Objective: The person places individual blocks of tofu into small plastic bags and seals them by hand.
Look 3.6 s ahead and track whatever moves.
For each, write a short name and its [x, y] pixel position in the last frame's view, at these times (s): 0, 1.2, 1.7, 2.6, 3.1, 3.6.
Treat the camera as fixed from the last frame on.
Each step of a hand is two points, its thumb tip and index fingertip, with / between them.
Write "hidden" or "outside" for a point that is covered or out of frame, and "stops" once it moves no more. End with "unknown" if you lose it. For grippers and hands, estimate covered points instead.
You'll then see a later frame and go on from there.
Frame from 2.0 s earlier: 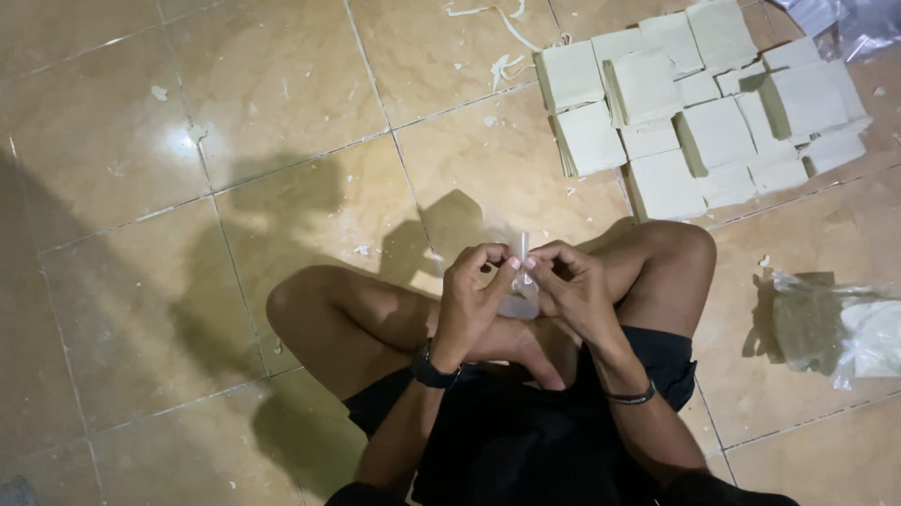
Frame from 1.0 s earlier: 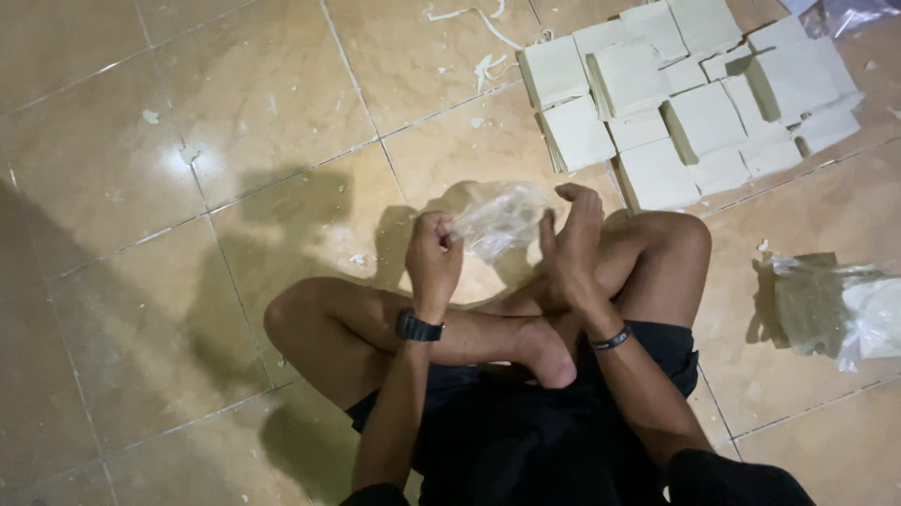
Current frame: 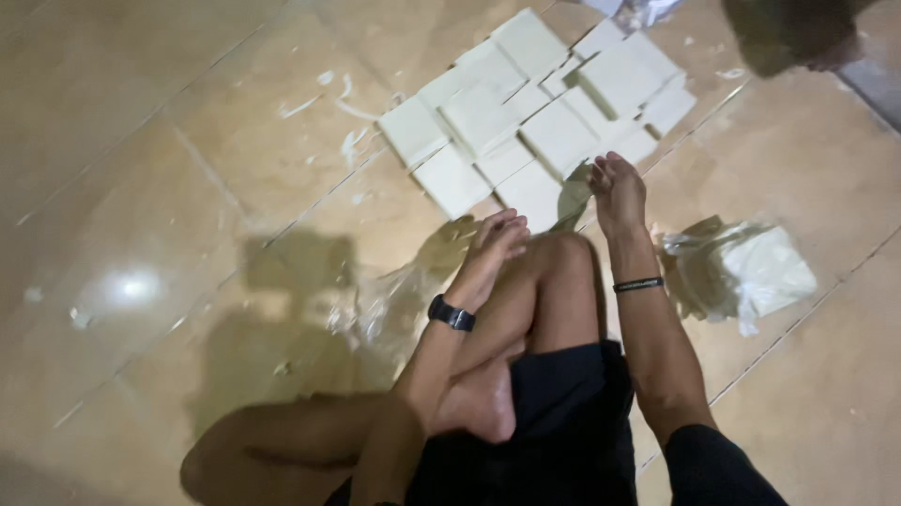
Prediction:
white square tofu block: [628, 74] [625, 74] [630, 72] [485, 253] [436, 315] [435, 333]
left hand: [524, 232]/[512, 219] [582, 149]/[564, 154] [587, 162]/[571, 166] [464, 250]/[468, 249] [402, 323]/[399, 316] [395, 343]/[352, 331]
right hand: [608, 156]/[608, 154] [602, 76]/[650, 78] [605, 75]/[653, 79] [515, 243]/[530, 234] [426, 321]/[443, 299] [422, 348]/[439, 334]

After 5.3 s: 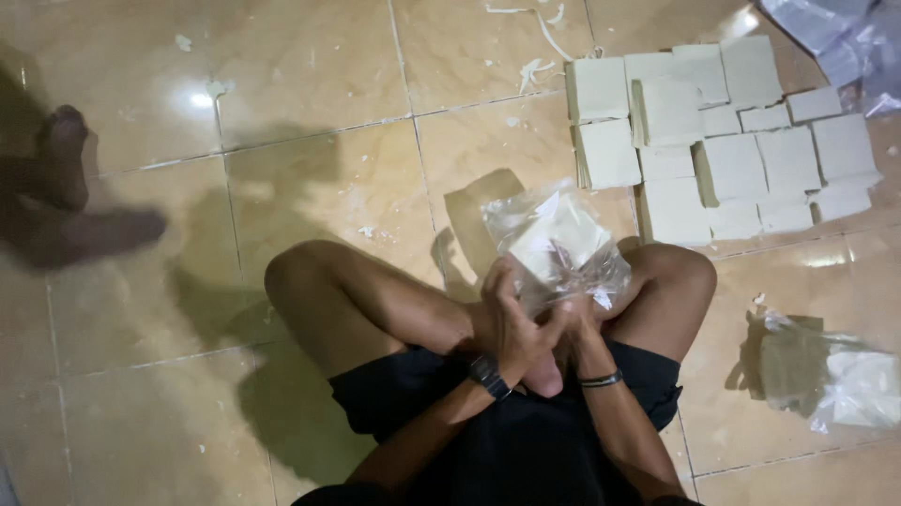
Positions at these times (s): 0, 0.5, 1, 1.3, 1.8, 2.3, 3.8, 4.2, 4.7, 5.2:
clear plastic bag: [558, 249] [557, 253] [552, 254] [511, 258] [526, 252] [560, 234] [557, 229] [555, 226] stops
white square tofu block: [558, 242] [550, 241] [551, 237] [519, 248] [520, 244] [551, 214] [551, 222] stops
left hand: [575, 311]/[524, 273] [563, 326]/[555, 310] [589, 342]/[557, 289] [581, 264]/[585, 253] [626, 298]/[624, 269] [539, 313]/[531, 317] [577, 227]/[582, 228] [573, 233]/[577, 235] [576, 241]/[566, 239] [553, 256]/[551, 258]
right hand: [583, 267]/[572, 250] [545, 251]/[523, 267] [541, 264]/[541, 266] [500, 307]/[541, 271] [503, 287]/[546, 254] [560, 218]/[562, 222] [600, 262]/[594, 263] [598, 223]/[606, 200] [599, 225]/[601, 205] [597, 224]/[601, 207]

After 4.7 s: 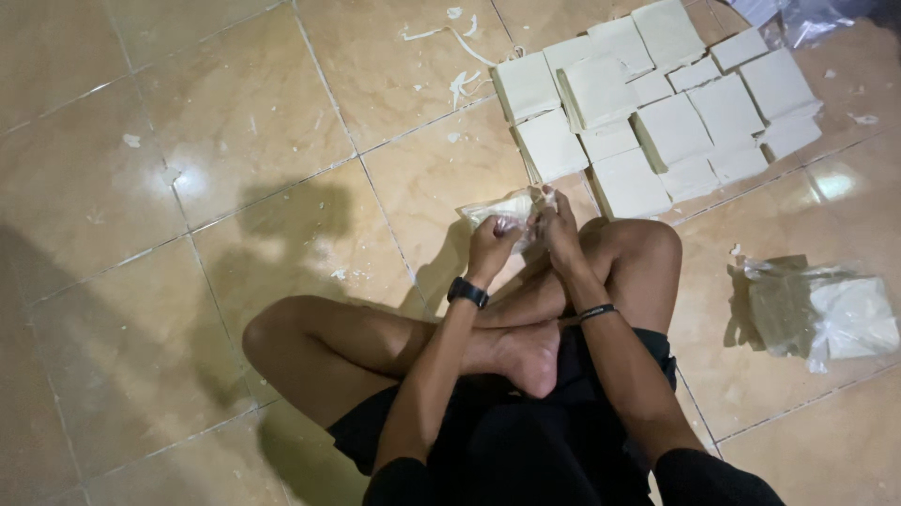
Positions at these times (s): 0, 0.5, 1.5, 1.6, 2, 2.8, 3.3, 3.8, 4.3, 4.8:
left hand: [526, 230]/[519, 229] [505, 249]/[505, 252] [511, 217]/[520, 213] [508, 216]/[515, 211] [510, 216]/[515, 211] [524, 218]/[529, 209] [518, 214]/[530, 213] [513, 222]/[520, 224] [516, 236]/[523, 233] [508, 249]/[504, 252]
right hand: [548, 209]/[547, 188] [547, 208]/[548, 190] [546, 207]/[539, 189] [547, 207]/[538, 192] [528, 219]/[526, 208] [525, 218]/[530, 206] [525, 227]/[528, 228] [514, 237]/[521, 236] [517, 228]/[512, 222] [533, 210]/[533, 213]

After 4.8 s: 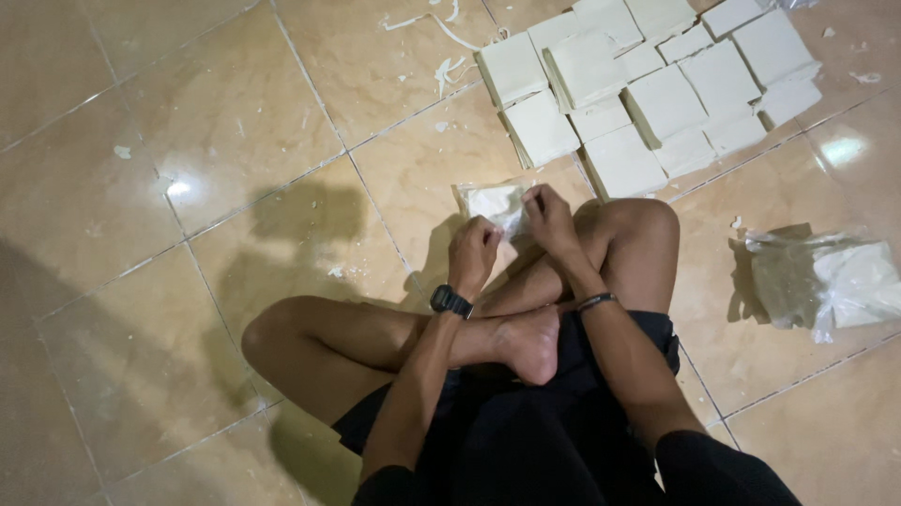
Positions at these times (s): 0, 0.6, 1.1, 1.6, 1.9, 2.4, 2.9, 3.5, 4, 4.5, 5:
left hand: [500, 238]/[497, 242] [495, 229]/[498, 235] [520, 230]/[527, 225] [506, 217]/[519, 212] [506, 222]/[519, 208] [508, 215]/[517, 217] [502, 228]/[514, 224] [518, 263]/[508, 239] [504, 234]/[505, 234] stops
right hand: [524, 197]/[524, 201] [541, 189]/[542, 197] [504, 210]/[503, 210] [510, 220]/[511, 217] [514, 211]/[515, 212] [512, 223]/[519, 209] [514, 232]/[515, 232] [500, 224]/[500, 231] [503, 229]/[496, 234] stops

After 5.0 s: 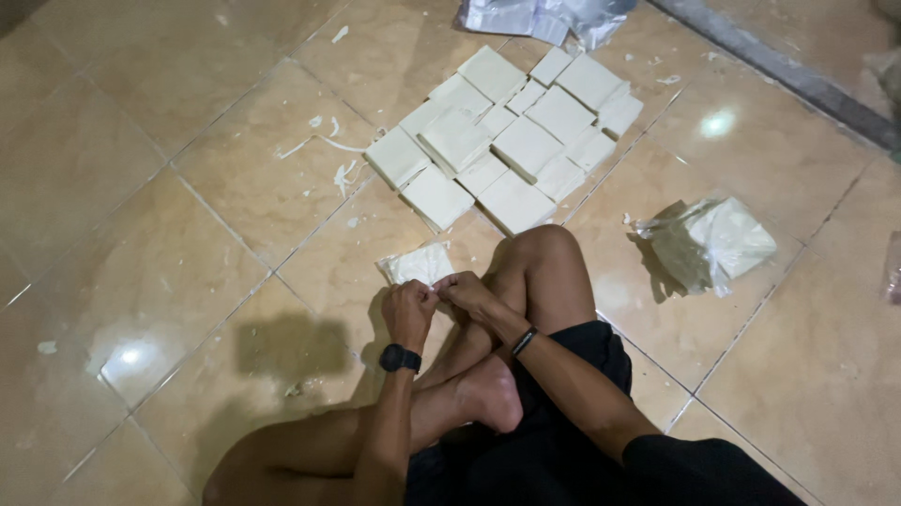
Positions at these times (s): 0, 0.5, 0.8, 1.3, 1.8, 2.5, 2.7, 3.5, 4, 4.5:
clear plastic bag: [418, 267] [419, 271] [418, 269] [437, 276] [767, 232] [752, 227] stops
white square tofu block: [420, 266] [421, 269] [419, 268] [436, 273] [771, 230] [754, 226] stops
left hand: [437, 297]/[430, 303] [429, 302]/[418, 304] [416, 275]/[411, 293] [447, 286]/[415, 269] [543, 317]/[525, 280] [591, 325]/[572, 289] [651, 284]/[637, 264] [650, 265]/[635, 254] [626, 177]/[625, 175] [602, 49]/[589, 7]
right hand: [432, 297]/[428, 296] [445, 290]/[445, 286] [416, 263]/[445, 267] [445, 273]/[464, 269] [758, 223]/[771, 229] [692, 382]/[711, 372] [680, 403]/[702, 385] outside/[883, 423] [605, 235]/[616, 223] [585, 203]/[606, 192]

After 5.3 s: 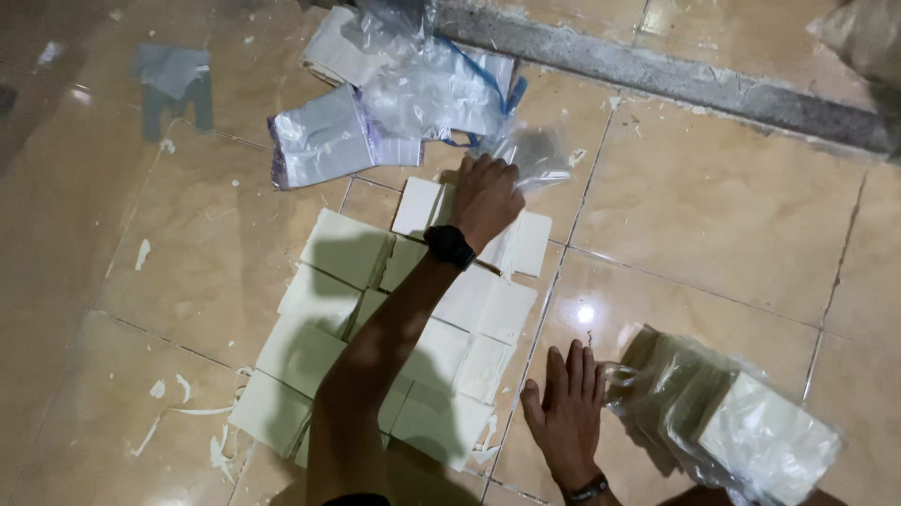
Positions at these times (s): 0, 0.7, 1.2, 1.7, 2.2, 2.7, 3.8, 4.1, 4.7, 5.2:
crumpled clear plastic bag: [529, 155] [588, 112] stops
clear plastic bag: [429, 91] [419, 73] [510, 123] [408, 133] [408, 133] [408, 133] [408, 133] [408, 130] [595, 394] [583, 446]
crumpled clear plastic bag: [387, 35] [387, 35] [387, 35] [420, 7] [418, 18] outside [633, 428] stops
left hand: [513, 192]/[510, 189] [493, 97]/[417, 50] [516, 142]/[513, 134] [411, 76]/outside [445, 70]/[431, 60] [587, 34]/[533, 21] [545, 175]/[525, 178] [484, 142]/[457, 125] [566, 500]/[570, 474] outside
right hand: [533, 391]/[556, 356] [533, 391]/[557, 357] [534, 392]/[556, 360] [536, 388]/[558, 360] [534, 394]/[556, 366] [557, 373]/[557, 362] [543, 434]/[580, 417] [533, 432]/[568, 402] [576, 425]/[624, 402] [592, 489]/[581, 488]

